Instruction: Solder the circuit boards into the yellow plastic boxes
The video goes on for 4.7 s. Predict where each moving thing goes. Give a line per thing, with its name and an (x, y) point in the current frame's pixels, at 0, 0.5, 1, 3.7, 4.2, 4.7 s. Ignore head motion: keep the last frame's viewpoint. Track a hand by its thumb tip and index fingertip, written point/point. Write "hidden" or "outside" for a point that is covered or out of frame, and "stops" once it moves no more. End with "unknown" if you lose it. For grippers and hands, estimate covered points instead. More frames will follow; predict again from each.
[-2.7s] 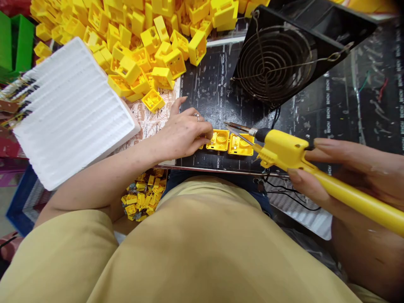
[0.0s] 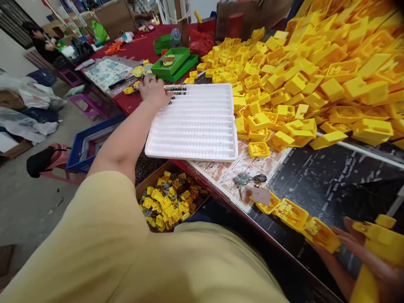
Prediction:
small circuit board with wires: hidden (241, 107) (356, 233) hidden hidden (287, 214)
left hand: (181, 91)/(172, 85) (249, 96)/(241, 99) (366, 227)/(344, 224) (302, 217)/(293, 217) (300, 216)/(294, 218) (303, 215)/(300, 217)

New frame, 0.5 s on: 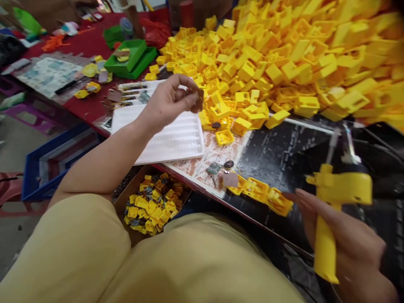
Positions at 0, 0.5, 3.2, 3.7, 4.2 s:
yellow soldering gun: (338, 190) outside (370, 268) (358, 258) (348, 249)
small circuit board with wires: (197, 101) (297, 197) hidden hidden (255, 191)
left hand: (200, 90)/(197, 93) (301, 191)/(291, 190) (265, 191)/(260, 192) (264, 191)/(261, 193) (266, 189)/(264, 191)
right hand: (295, 204)/(285, 192) (296, 204)/(338, 204) outside unknown

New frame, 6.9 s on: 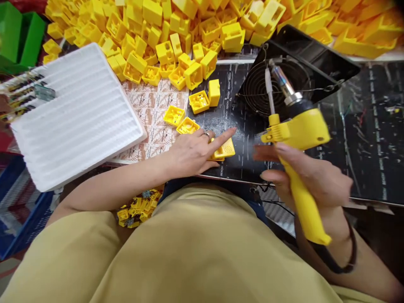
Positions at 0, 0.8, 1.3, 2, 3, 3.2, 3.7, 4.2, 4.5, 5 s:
yellow soldering gun: (297, 135) (271, 130) (278, 126) (266, 143) (273, 164) (265, 150) (230, 133) (214, 137) (235, 134) (245, 134)
yellow plastic box: (225, 149) (234, 156) (227, 182) (227, 182) (227, 182) hidden hidden hidden hidden hidden
yellow plastic box: hidden (213, 152) (217, 158) (211, 153) (211, 153) (211, 153) (216, 154) (227, 157) (234, 158) (235, 155)
yellow plastic box: hidden (191, 153) (191, 151) (190, 148) (193, 146) (193, 146) (191, 156) (201, 164) (216, 163) (218, 161)
yellow plastic box: (187, 127) (187, 127) (187, 127) (187, 127) (187, 127) (187, 127) (187, 127) (190, 129) (200, 151) (197, 156)
left hand: (215, 165)/(230, 132) (194, 161)/(198, 142) (210, 160)/(225, 155) (210, 191)/(216, 186) (208, 166)/(209, 150) (193, 158)/(194, 147) (195, 165)/(188, 149) (183, 123)/(186, 116) (195, 139)/(205, 129) (200, 183)/(208, 176)
right hand: (257, 166)/(260, 150) (245, 157)/(239, 152) (251, 151)/(247, 146) (235, 169)/(234, 161) (237, 186)/(237, 183) (236, 174)/(237, 169) (212, 169)/(212, 154) (206, 172)/(205, 154) (217, 173)/(219, 151) (215, 173)/(221, 147)

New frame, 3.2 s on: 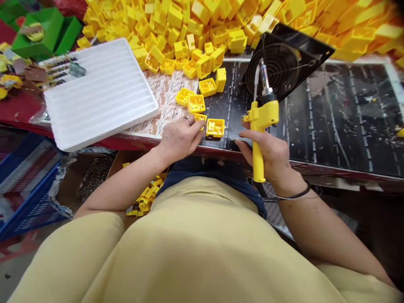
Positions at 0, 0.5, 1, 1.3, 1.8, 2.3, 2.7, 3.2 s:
yellow soldering gun: (263, 116) (234, 102) (220, 108) (237, 105) (246, 105) stops
yellow plastic box: hidden hidden hidden hidden hidden hidden (189, 141) (180, 124)
yellow plastic box: (215, 127) (220, 129) (229, 132) (235, 134) (236, 132) (236, 129) (234, 131) (239, 133)
yellow plastic box: (200, 120) (198, 131) (207, 132) (220, 131) (222, 131) (221, 131) (221, 131) (225, 129)
yellow plastic box: (196, 104) (196, 104) (198, 110) (206, 128) stops
left hand: (199, 133)/(200, 125) (200, 141)/(194, 128) (192, 104)/(195, 100) (201, 116)/(210, 111) (202, 168)/(210, 164) (202, 167)/(202, 167) (177, 149)/(184, 146) (179, 128)/(183, 112)
right hand: (237, 144)/(238, 136) (217, 139)/(217, 122) (210, 142)/(211, 125) (220, 144)/(223, 123) (219, 144)/(225, 123) (217, 141)/(225, 119) (218, 144)/(223, 123) (224, 139)/(225, 122)

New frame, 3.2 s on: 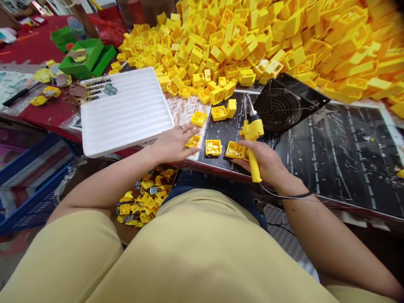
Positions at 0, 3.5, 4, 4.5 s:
white foam tray: (126, 111) hidden hidden (69, 63)
right hand: (233, 160)/(235, 144) (136, 79)/(137, 71) (160, 82)/(162, 75) (180, 77)/(183, 72)

